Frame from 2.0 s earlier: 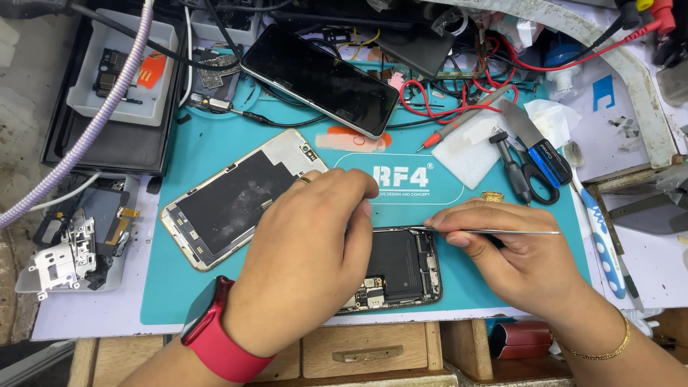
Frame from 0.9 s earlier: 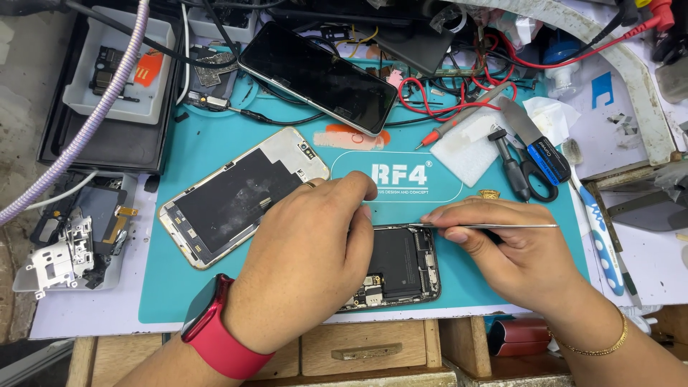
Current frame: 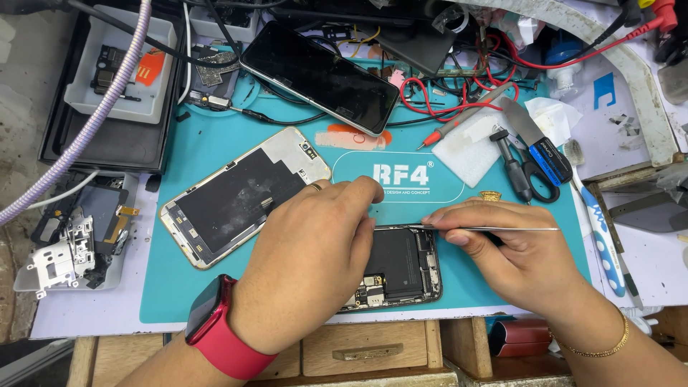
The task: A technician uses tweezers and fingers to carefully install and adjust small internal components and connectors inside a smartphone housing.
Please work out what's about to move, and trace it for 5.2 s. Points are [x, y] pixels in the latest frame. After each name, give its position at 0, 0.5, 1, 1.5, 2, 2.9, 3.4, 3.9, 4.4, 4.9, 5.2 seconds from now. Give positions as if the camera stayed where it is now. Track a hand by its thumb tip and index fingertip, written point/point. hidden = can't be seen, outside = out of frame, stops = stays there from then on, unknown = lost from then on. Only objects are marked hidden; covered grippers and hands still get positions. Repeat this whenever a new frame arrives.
perforated metal tweezers: [491, 228] [491, 228] [490, 229] [487, 237] [487, 245] [489, 238] [491, 237] [488, 232] [524, 152] [499, 216] [466, 196]
left hand: [364, 220]/[368, 212] [363, 221]/[367, 213] [364, 221]/[366, 213] [364, 220]/[365, 216] [365, 219]/[367, 215] [368, 220]/[368, 218] [366, 220]/[365, 220] [365, 220]/[364, 222] [366, 221]/[367, 217] [413, 236]/[410, 228] [411, 230]/[402, 243]
right hand: [450, 234]/[435, 226] [451, 234]/[434, 224] [448, 235]/[433, 225] [444, 239]/[429, 227] [442, 244]/[423, 227] [446, 242]/[427, 231] [450, 242]/[432, 229] [448, 238]/[432, 227] [469, 181]/[467, 170] [463, 235]/[471, 217] [482, 221]/[536, 154]

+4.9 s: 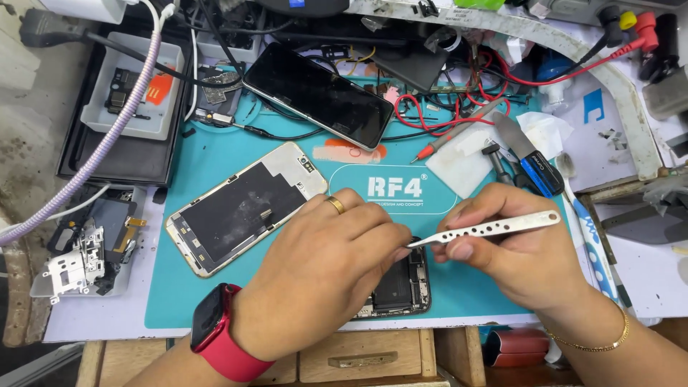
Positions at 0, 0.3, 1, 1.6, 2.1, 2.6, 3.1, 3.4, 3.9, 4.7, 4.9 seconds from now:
perforated metal tweezers: [486, 229] [451, 211] [455, 225] [456, 228] [451, 229] [451, 229] [446, 229] [451, 229] [443, 231] [451, 231] [451, 230]
left hand: [402, 248]/[400, 241] [399, 243]/[391, 255] [365, 207]/[360, 209] [373, 233]/[355, 240] stops
right hand: [451, 247]/[460, 230] [469, 234]/[517, 172] [454, 228]/[435, 228] [461, 236]/[447, 237] [452, 237]/[437, 238] [453, 239]/[440, 239] [447, 239]/[431, 241] [452, 239]/[436, 239] [444, 237]/[426, 239] [454, 240]/[437, 240] [450, 238]/[436, 239]

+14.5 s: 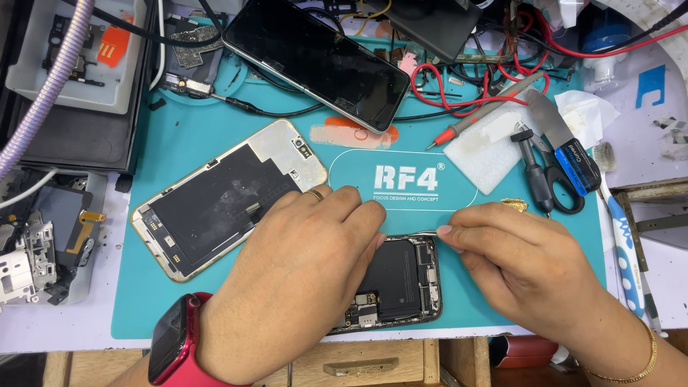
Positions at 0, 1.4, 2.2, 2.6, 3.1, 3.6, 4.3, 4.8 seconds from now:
perforated metal tweezers: [459, 235] [455, 236] [454, 236] [452, 237] [464, 267] [466, 237] [467, 250] [466, 249]
left hand: [379, 235]/[361, 246] [379, 234]/[360, 247] [379, 233]/[361, 244] [378, 234]/[361, 247] [414, 267]/[402, 286] [359, 212]/[377, 184] [372, 257]/[386, 263] [404, 252]/[393, 255]
right hand: [461, 241]/[444, 237] [457, 239]/[441, 238] [458, 240]/[439, 237] [457, 241]/[438, 240] [471, 265]/[462, 263] [456, 240]/[453, 237] [468, 257]/[453, 243] [464, 258]/[452, 245]

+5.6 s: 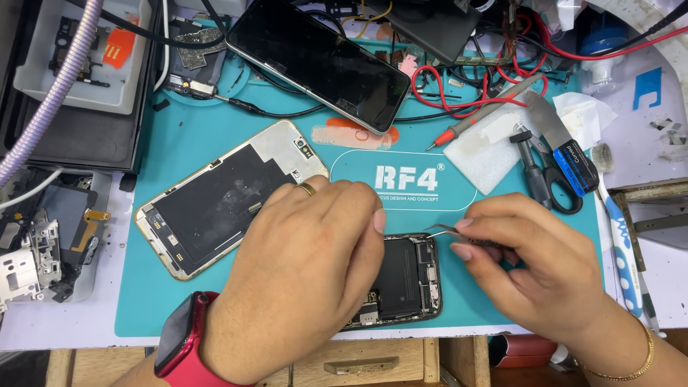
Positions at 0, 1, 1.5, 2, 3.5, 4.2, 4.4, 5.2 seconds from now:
perforated metal tweezers: [484, 244] [491, 260] [487, 259] [504, 253] [493, 335] [489, 337] [489, 333] [482, 270]
left hand: [376, 217]/[359, 237] [393, 234]/[386, 237] [399, 240]/[389, 247] [388, 232]/[378, 239] [381, 227]/[365, 237] [385, 230]/[367, 237] [385, 230]/[367, 236] [427, 285]/[433, 278]
right hand: [462, 245]/[465, 230] [466, 263]/[452, 248] [463, 264]/[448, 248] [480, 266]/[478, 252] [504, 380]/[483, 332] [495, 386]/[481, 338] [498, 382]/[481, 334] [470, 258]/[474, 258]

